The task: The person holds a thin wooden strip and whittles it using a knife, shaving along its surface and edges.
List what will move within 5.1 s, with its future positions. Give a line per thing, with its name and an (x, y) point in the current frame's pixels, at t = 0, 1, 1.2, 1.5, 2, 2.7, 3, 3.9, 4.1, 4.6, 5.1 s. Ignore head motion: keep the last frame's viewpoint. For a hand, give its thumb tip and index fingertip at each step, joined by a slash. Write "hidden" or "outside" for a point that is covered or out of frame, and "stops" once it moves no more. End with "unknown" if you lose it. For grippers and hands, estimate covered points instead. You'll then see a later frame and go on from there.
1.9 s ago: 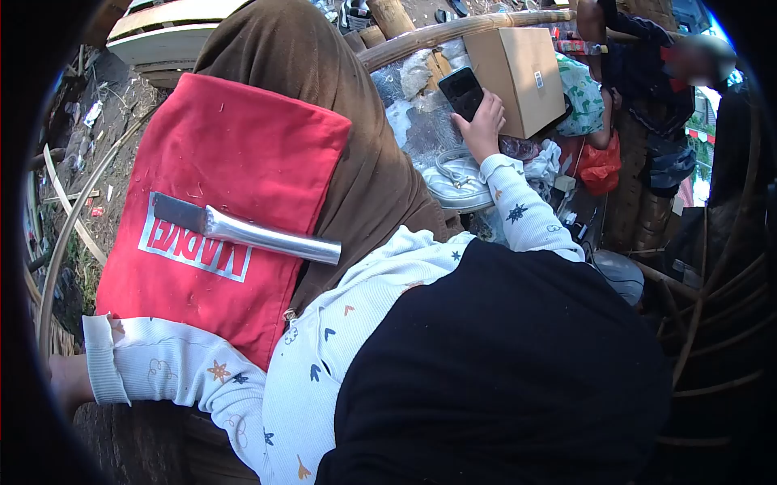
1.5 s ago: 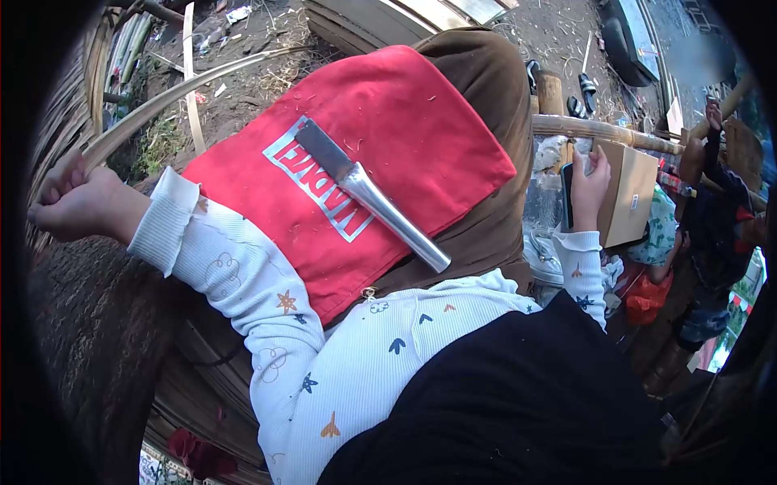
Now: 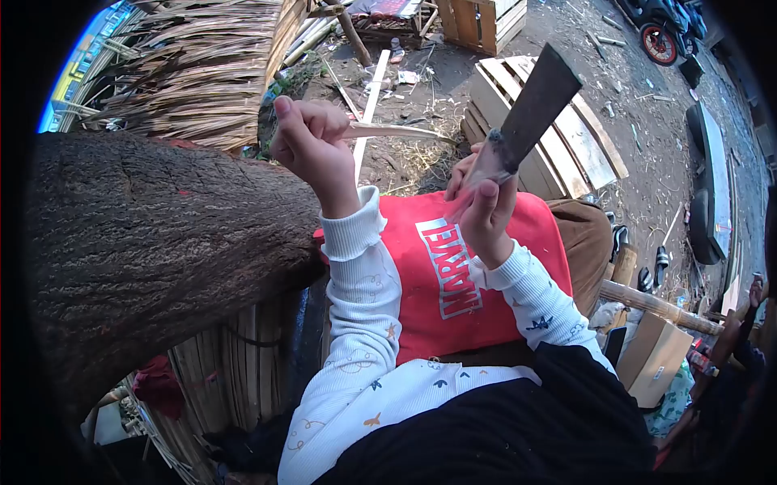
knife with metal handle: (504, 152) (552, 128) (386, 168) (400, 147) (396, 156) (406, 146) (395, 155) (425, 152) (379, 156) (393, 155) (400, 149)
thin wooden strip: (388, 131) (372, 132) (412, 128) (414, 128) (414, 129) (440, 131) (433, 132) (408, 136) (390, 138) (381, 149) (364, 178)
left hand: (283, 99)/(323, 138) (231, 124)/(265, 152) (264, 112)/(300, 147) (270, 105)/(307, 142) (277, 103)/(312, 140) (332, 103)/(358, 151) (308, 102)/(337, 149) (262, 116)/(300, 149) (237, 130)/(275, 155) (186, 195)/(242, 216) (151, 340)/(210, 344)
right hand: (477, 170)/(465, 169) (511, 145)/(526, 118) (399, 200)/(409, 183) (421, 185)/(430, 177) (409, 193)/(423, 194) (417, 175)/(432, 180) (414, 187)/(429, 188) (425, 167)/(433, 186) (405, 183)/(418, 186) (413, 178)/(426, 175) (419, 173)/(432, 170)

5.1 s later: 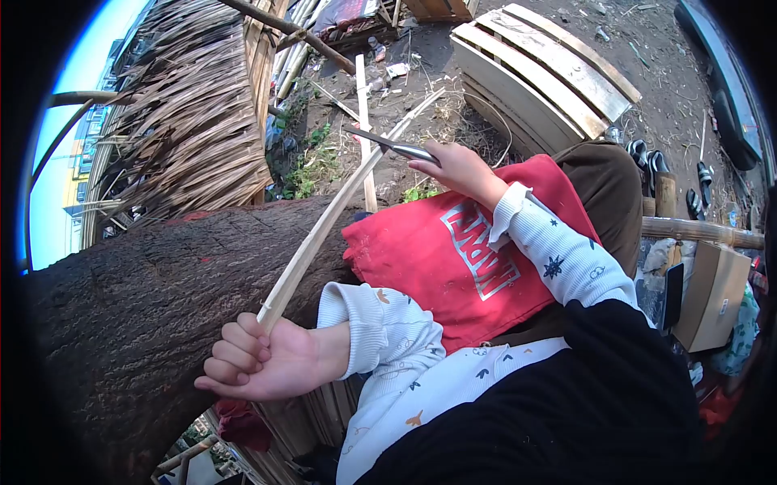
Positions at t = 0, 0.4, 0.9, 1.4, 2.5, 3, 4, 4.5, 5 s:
knife with metal handle: (397, 148) (432, 124) (444, 128) (444, 120) (446, 132) (447, 130) (461, 121) (452, 133) (450, 135)
thin wooden strip: (340, 201) (347, 216) (347, 228) (346, 230) (351, 235) (344, 237) (365, 250) (340, 237) (334, 168)
left hand: (198, 385)/(244, 379) (210, 420)/(250, 419) (212, 422)/(250, 423) (221, 431)/(254, 433) (210, 420)/(240, 420) (207, 414)/(235, 419) (231, 459)/(270, 455) (247, 477)/(286, 466) (228, 183)/(286, 188)
right hand: (417, 166)/(432, 158) (440, 146)/(458, 144) (441, 147)/(457, 148) (452, 129)/(458, 147) (446, 148)/(462, 147) (450, 148)/(466, 148) (461, 124)/(459, 141) (453, 131)/(453, 147) (447, 138)/(452, 151)

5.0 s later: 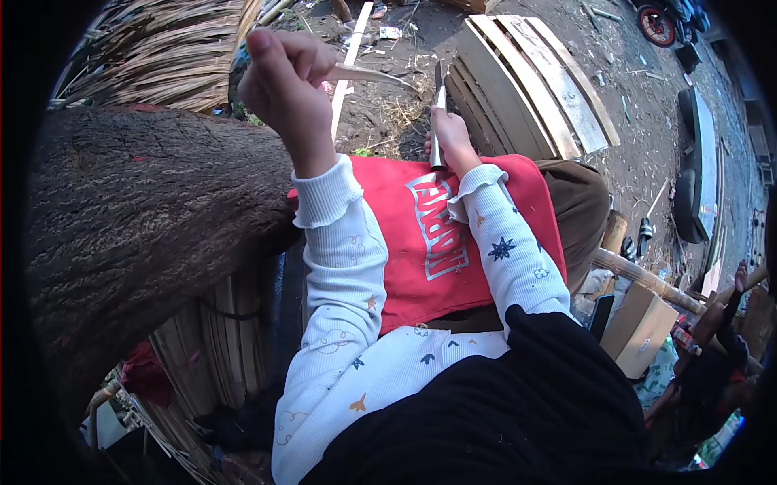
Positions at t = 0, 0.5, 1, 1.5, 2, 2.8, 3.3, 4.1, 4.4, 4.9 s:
knife with metal handle: (439, 107) (568, 80) (399, 83) (410, 88) (401, 115) (459, 105) (428, 57) (375, 103) (400, 97) (411, 102)
thin wooden strip: (364, 75) (328, 73) (360, 62) (388, 59) (372, 59) (356, 81) (380, 70) (364, 77) (377, 72) (380, 75)
left hand: (224, 41)/(286, 81) (211, 51)/(262, 84) (261, 33)/(308, 80) (312, 23)/(350, 74) (252, 35)/(293, 81) (153, 106)/(222, 132) (226, 48)/(284, 92) (191, 63)/(245, 87) (203, 63)/(251, 97) (197, 67)/(247, 101)
right hand: (436, 108)/(434, 122) (523, 102)/(482, 93) (408, 119)/(414, 141) (416, 114)/(429, 142) (404, 131)/(415, 152) (460, 118)/(477, 139) (443, 100)/(453, 127) (384, 125)/(407, 133) (400, 114)/(418, 125) (411, 114)/(424, 127)

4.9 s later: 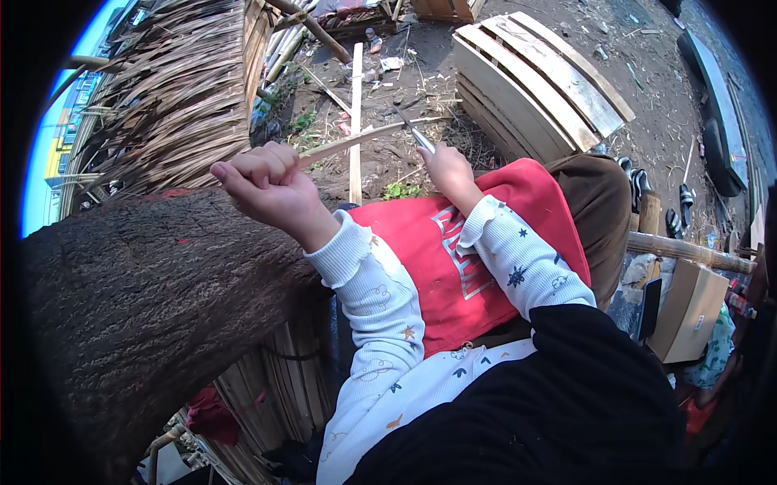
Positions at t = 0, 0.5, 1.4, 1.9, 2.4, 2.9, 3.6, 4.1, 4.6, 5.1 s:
knife with metal handle: (418, 136) (424, 139) (368, 151) (397, 146) (403, 142) (420, 150) (403, 134) (414, 129) (414, 148) (424, 144)
thin wooden strip: (362, 137) (351, 143) (337, 164) (318, 211) (332, 221) (334, 227) (317, 206) (330, 220) (324, 201) (308, 209)
left hand: (209, 171)/(259, 187) (191, 192)/(237, 198) (166, 265)/(215, 268) (180, 417)/(224, 410) (184, 421)/(229, 422) (181, 413)/(222, 412) (181, 407)/(218, 405) (182, 411)/(222, 413) (189, 419)/(225, 418) (176, 404)/(218, 396)
right hand: (420, 147)/(437, 156) (424, 148)/(440, 157) (395, 163)/(408, 168) (406, 158)/(420, 162) (415, 157)/(430, 163) (429, 142)/(417, 165) (411, 153)/(427, 153) (415, 146)/(431, 151) (424, 158)/(436, 166) (424, 153)/(438, 162)

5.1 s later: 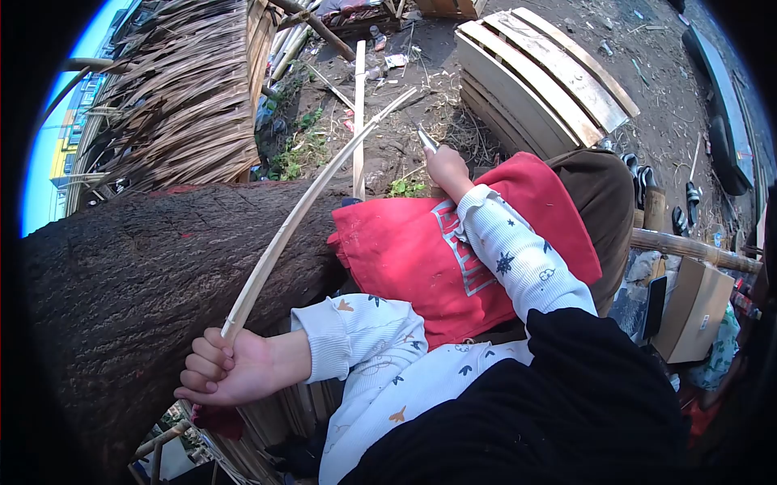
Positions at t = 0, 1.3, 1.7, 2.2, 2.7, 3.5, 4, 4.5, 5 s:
knife with metal handle: (426, 139) (377, 168) (349, 158) (349, 136) (359, 119) (352, 166) (355, 162) (376, 145) (369, 150)
thin wooden strip: (306, 202) (313, 165) (312, 160) (309, 160) (314, 152) (322, 155) (323, 154) (348, 142) (341, 146)
left hand: (175, 391)/(215, 385) (185, 208)/(238, 219) (179, 208)/(232, 208) (176, 210)/(228, 214) (194, 185)/(256, 196) (179, 205)/(230, 199) (180, 202)/(230, 201) (192, 182)/(254, 185) (186, 188)/(241, 195)
right hand: (426, 149)/(440, 157) (393, 182)/(409, 188) (375, 190)/(397, 188) (375, 177)/(392, 179) (378, 173)/(390, 179) (374, 188)/(391, 189) (378, 187)/(399, 190) (394, 169)/(412, 173) (385, 170)/(406, 173)

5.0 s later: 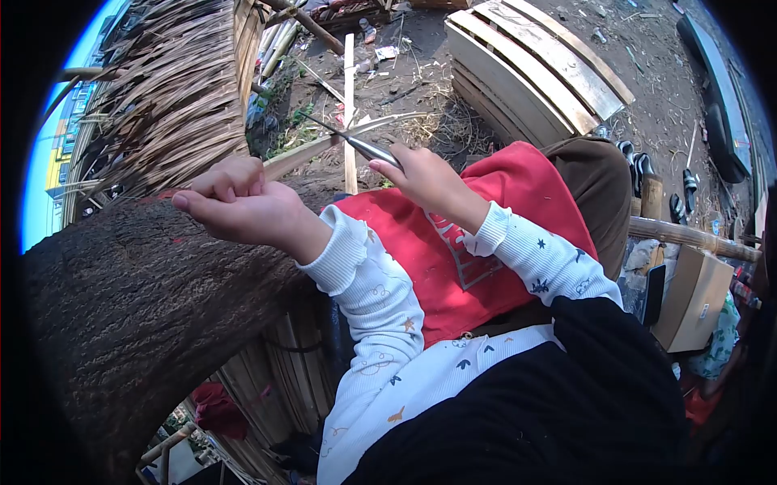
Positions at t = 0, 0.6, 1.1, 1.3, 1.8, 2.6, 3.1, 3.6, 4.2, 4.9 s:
knife with metal handle: (358, 144) (339, 162) (346, 163) (368, 153) (360, 155) (361, 155) (406, 136) (387, 144) (352, 96) (338, 139)
thin wooden strip: (325, 143) (311, 158) (308, 168) (312, 166) (304, 168) (319, 154) (299, 156) (299, 162) (292, 162) (296, 156)
left hand: (172, 196)/(227, 199) (168, 227)/(213, 218) (169, 245)/(204, 222) (170, 243)/(203, 221) (168, 236)/(209, 220) (168, 229)/(211, 224) (175, 220)/(235, 222) (169, 239)/(223, 234) (166, 235)/(215, 232) (173, 218)/(228, 218)
right hand: (375, 165)/(397, 167) (367, 173)/(386, 174) (364, 176)/(389, 183) (375, 167)/(401, 178) (374, 167)/(398, 179) (376, 168)/(401, 179) (405, 147)/(427, 163) (394, 157)/(416, 172) (386, 124)/(375, 155) (361, 176)/(378, 180)

